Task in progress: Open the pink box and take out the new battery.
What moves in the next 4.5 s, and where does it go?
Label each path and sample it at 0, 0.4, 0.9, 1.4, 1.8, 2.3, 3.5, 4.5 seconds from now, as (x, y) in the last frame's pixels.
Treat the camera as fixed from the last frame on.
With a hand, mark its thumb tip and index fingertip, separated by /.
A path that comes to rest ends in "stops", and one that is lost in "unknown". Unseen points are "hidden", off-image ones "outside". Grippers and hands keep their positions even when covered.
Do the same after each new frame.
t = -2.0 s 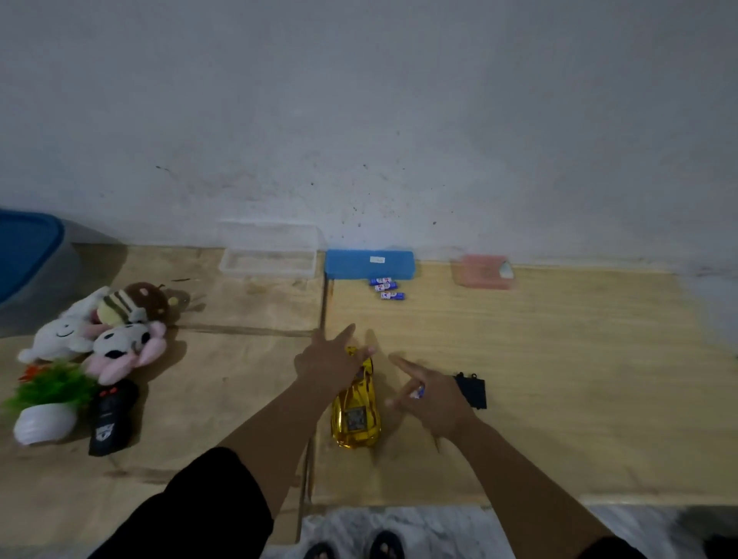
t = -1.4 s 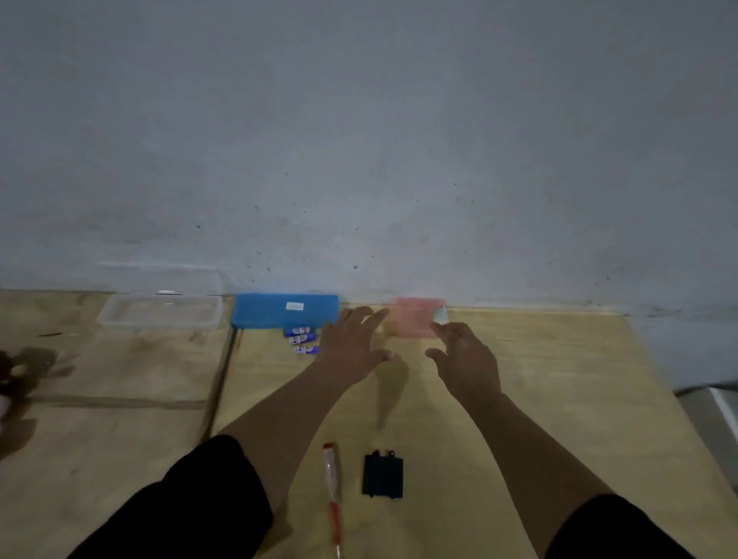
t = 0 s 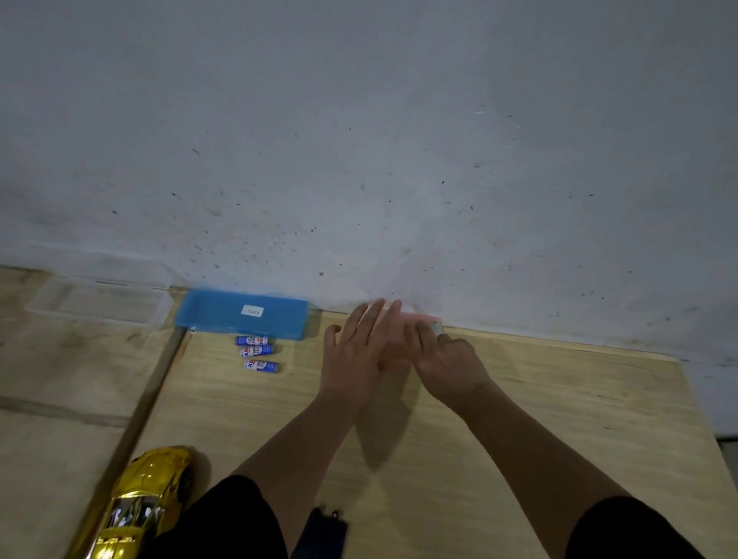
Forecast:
pink plastic box: (413, 328) (401, 337) (407, 323) (406, 337) (410, 337) (405, 341) stops
bunch of blue batteries: (257, 353) (257, 353) (257, 353) (257, 353) (257, 353) (257, 353) (261, 367) (232, 408)
left hand: (391, 350)/(389, 302) (395, 360)/(394, 298) (393, 359)/(386, 288) (390, 354)/(387, 300) (388, 374)/(391, 326) (223, 336)/(219, 292) (202, 334)/(216, 295) (192, 377)/(188, 323)
right hand: (426, 359)/(420, 328) (426, 341)/(405, 324) (385, 355)/(384, 338) (411, 351)/(415, 318) (407, 360)/(418, 337) (262, 406)/(248, 369) (233, 377)/(253, 368) (208, 403)/(212, 364)

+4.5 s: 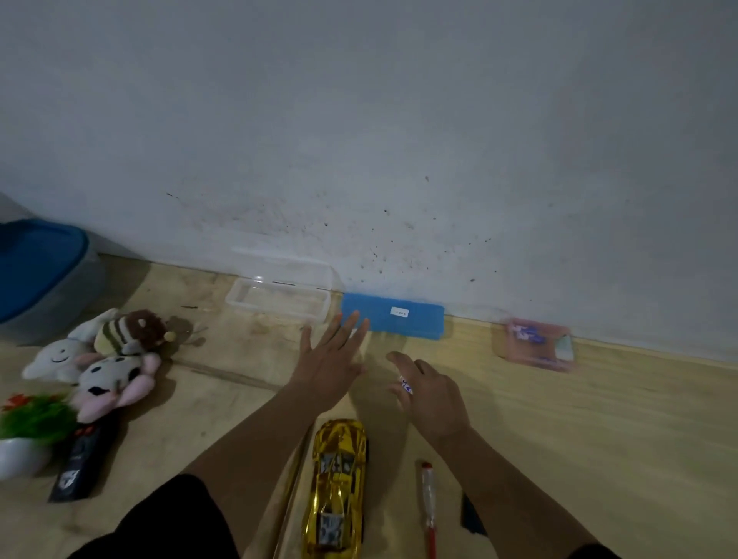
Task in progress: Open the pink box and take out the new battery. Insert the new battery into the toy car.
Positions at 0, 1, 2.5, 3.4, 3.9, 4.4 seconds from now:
gold toy car: (337, 490) (311, 468) (310, 449) (304, 450) (315, 449) (309, 441)
bunch of blue batteries: (406, 386) (357, 455) (354, 403) (338, 422) (330, 440) (327, 432)
left hand: (366, 359)/(364, 315) (320, 487)/(317, 397) (274, 424)/(284, 398) (277, 425)/(285, 393) (282, 430)/(292, 377) (286, 425)/(302, 378)
right hand: (387, 381)/(387, 348) (317, 458)/(324, 400) (311, 398)/(338, 404) (325, 412)/(331, 382) (313, 439)/(319, 430) (312, 414)/(324, 407)

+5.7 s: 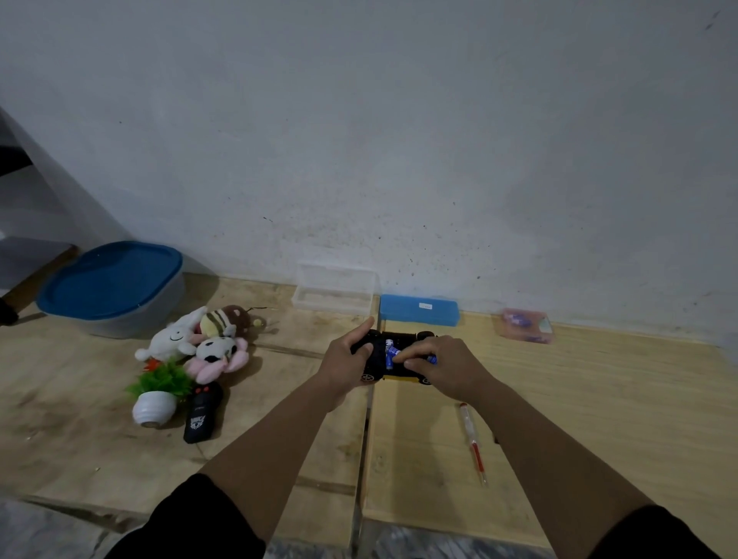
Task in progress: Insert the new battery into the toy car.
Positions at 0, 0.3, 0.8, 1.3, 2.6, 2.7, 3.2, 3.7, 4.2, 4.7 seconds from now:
gold toy car: (394, 357) (392, 356) (392, 366) (390, 366) (391, 364) (385, 358) (380, 351) (386, 363) (411, 374) (449, 383)
bunch of blue batteries: (395, 354) (392, 353) (395, 363) (392, 362) (393, 360) (390, 355) (386, 349) (385, 361) (411, 370) (448, 378)
left hand: (369, 344)/(372, 317) (365, 343)/(369, 316) (369, 350)/(378, 321) (360, 352)/(366, 325) (362, 349)/(369, 321) (360, 345)/(365, 318) (355, 338)/(360, 312) (361, 335)/(369, 301) (407, 362)/(391, 317) (461, 391)/(436, 330)
right hand: (404, 359)/(394, 355) (396, 360)/(390, 351) (386, 373)/(399, 335) (403, 346)/(399, 327) (399, 339)/(397, 318) (391, 339)/(398, 315) (386, 372)/(394, 317) (387, 350)/(386, 315) (414, 369)/(413, 329) (452, 374)/(450, 345)

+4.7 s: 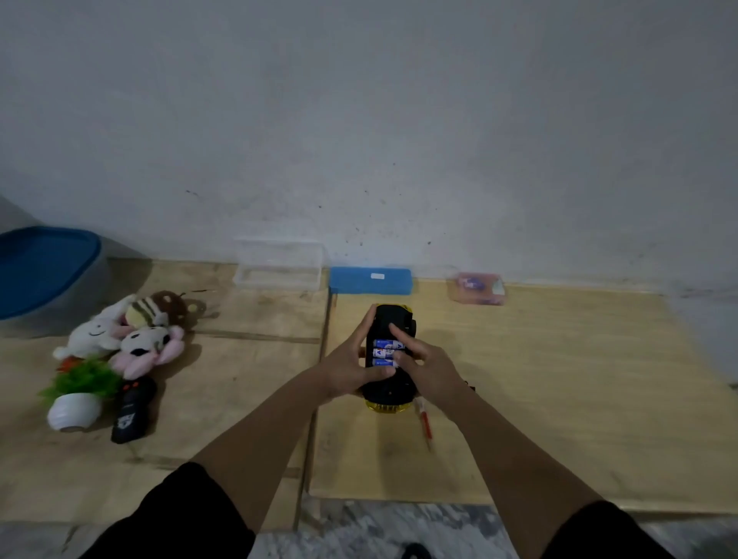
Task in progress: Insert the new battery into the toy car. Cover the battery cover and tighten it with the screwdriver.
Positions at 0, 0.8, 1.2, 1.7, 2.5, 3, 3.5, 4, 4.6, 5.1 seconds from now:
gold toy car: (390, 358) (408, 360) (413, 363) (405, 354) (354, 356) (355, 350) (362, 341) (366, 344) (369, 364) (371, 375)
black battery cover: hidden (465, 392) (469, 392) (438, 326) (350, 342) (350, 340) (357, 333) (364, 336) (374, 356) (375, 367)
red and clear screwdriver: (424, 420) (424, 420) (424, 420) (424, 420) (424, 420) (424, 420) (424, 420) (424, 420) (424, 420) (423, 355)
bunch of blue batteries: (387, 354) (407, 358) (411, 361) (403, 350) hidden hidden hidden hidden hidden hidden
left hand: (399, 366)/(376, 304) (415, 381)/(389, 318) (419, 387)/(394, 323) (410, 380)/(386, 310) (353, 382)/(348, 304) (357, 377)/(350, 298) (368, 341)/(351, 288) (368, 336)/(358, 290) (373, 358)/(356, 316) (374, 370)/(355, 327)
right hand: (393, 348)/(390, 319) (462, 403)/(451, 354) (470, 389)/(451, 348) (437, 318)/(429, 264) (361, 332)/(347, 277) (358, 329)/(354, 271) (362, 326)/(358, 262) (369, 332)/(376, 270) (398, 354)/(415, 296) (415, 330)/(418, 289)

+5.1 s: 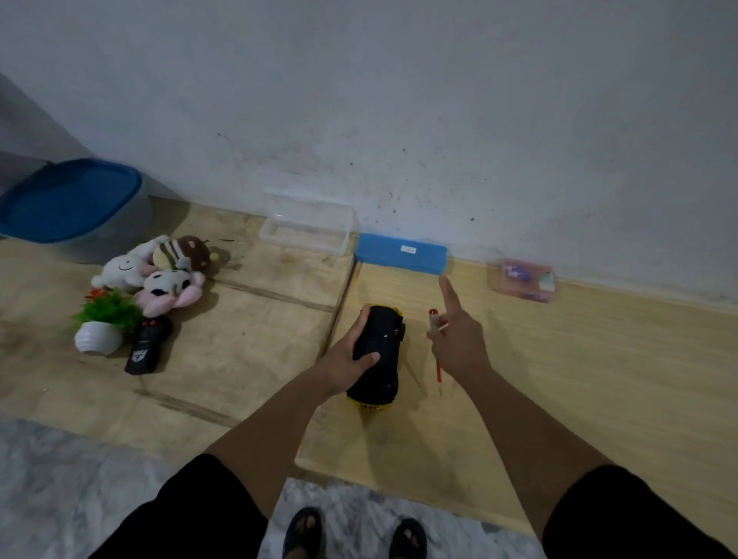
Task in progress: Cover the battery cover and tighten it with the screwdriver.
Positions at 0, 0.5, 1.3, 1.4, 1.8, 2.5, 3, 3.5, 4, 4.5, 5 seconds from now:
gold toy car: (376, 356) (365, 355) (349, 352) (348, 351) (345, 350) (345, 345) (349, 347) (351, 345) (339, 342) (347, 343) (346, 345)
black battery cover: (378, 350) (368, 348) (353, 345) (351, 344) (348, 341) (349, 338) (353, 338) (353, 337) (342, 334) stops
red and clear screwdriver: (437, 346) (402, 289) (376, 290) (374, 290) (368, 288) (369, 281) (353, 284) (353, 283) (354, 285) (346, 269) (349, 273)
left hand: (380, 352)/(369, 303) (375, 348)/(361, 296) (357, 347)/(347, 294) (356, 346)/(346, 293) (353, 343)/(344, 290) (355, 340)/(347, 287) (355, 339)/(346, 288) (353, 338)/(347, 287) (344, 333)/(335, 283) (357, 334)/(357, 285) (359, 335)/(359, 288)
right hand: (433, 317)/(444, 272) (412, 268)/(416, 236) (390, 270)/(396, 235) (387, 269)/(394, 233) (381, 263)/(382, 232) (382, 260)/(381, 230) (361, 268)/(344, 246) (344, 269)/(348, 254) (355, 264)/(342, 260) (343, 260)/(339, 254) (347, 254)/(344, 245)

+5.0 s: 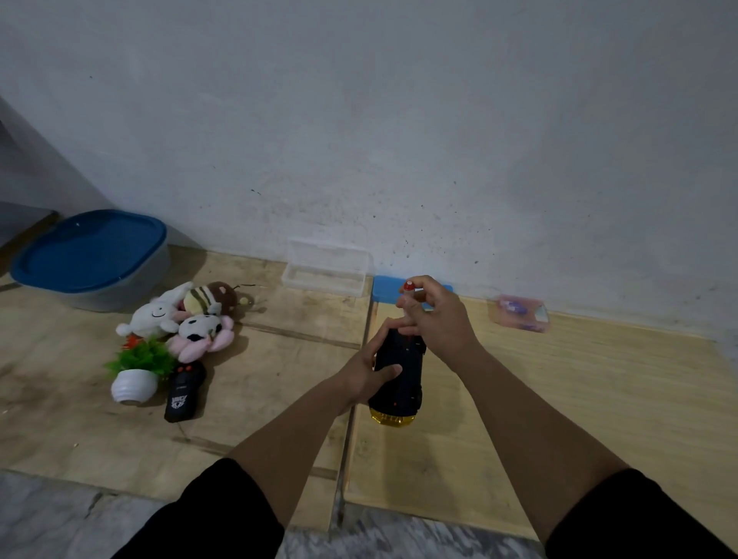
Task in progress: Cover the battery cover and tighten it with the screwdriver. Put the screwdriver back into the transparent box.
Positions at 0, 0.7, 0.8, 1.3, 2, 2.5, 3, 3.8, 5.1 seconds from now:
gold toy car: (397, 376) (394, 379) (394, 379) (400, 382) (395, 377) (415, 376) (420, 368) (421, 361) (385, 396)
black battery cover: (398, 365) (396, 370) (397, 370) (402, 372) (398, 368) (417, 365) (422, 361) (423, 359) hidden
red and clear screwdriver: (408, 311) (413, 314) (413, 313) (405, 315) (421, 315) (428, 304) (445, 303) (446, 316) (421, 365)
left hand: (407, 367)/(405, 324) (404, 369)/(388, 323) (404, 370)/(393, 320) (407, 371)/(401, 329) (405, 370)/(388, 322) (423, 362)/(409, 316) (429, 361)/(410, 314) (430, 358)/(416, 337) (409, 406)/(379, 370)
right hand: (402, 295)/(398, 288) (406, 294)/(402, 278) (412, 293)/(398, 275) (398, 295)/(390, 289) (417, 302)/(411, 300) (423, 302)/(419, 277) (437, 295)/(430, 287) (427, 321)/(429, 290) (405, 372)/(409, 339)

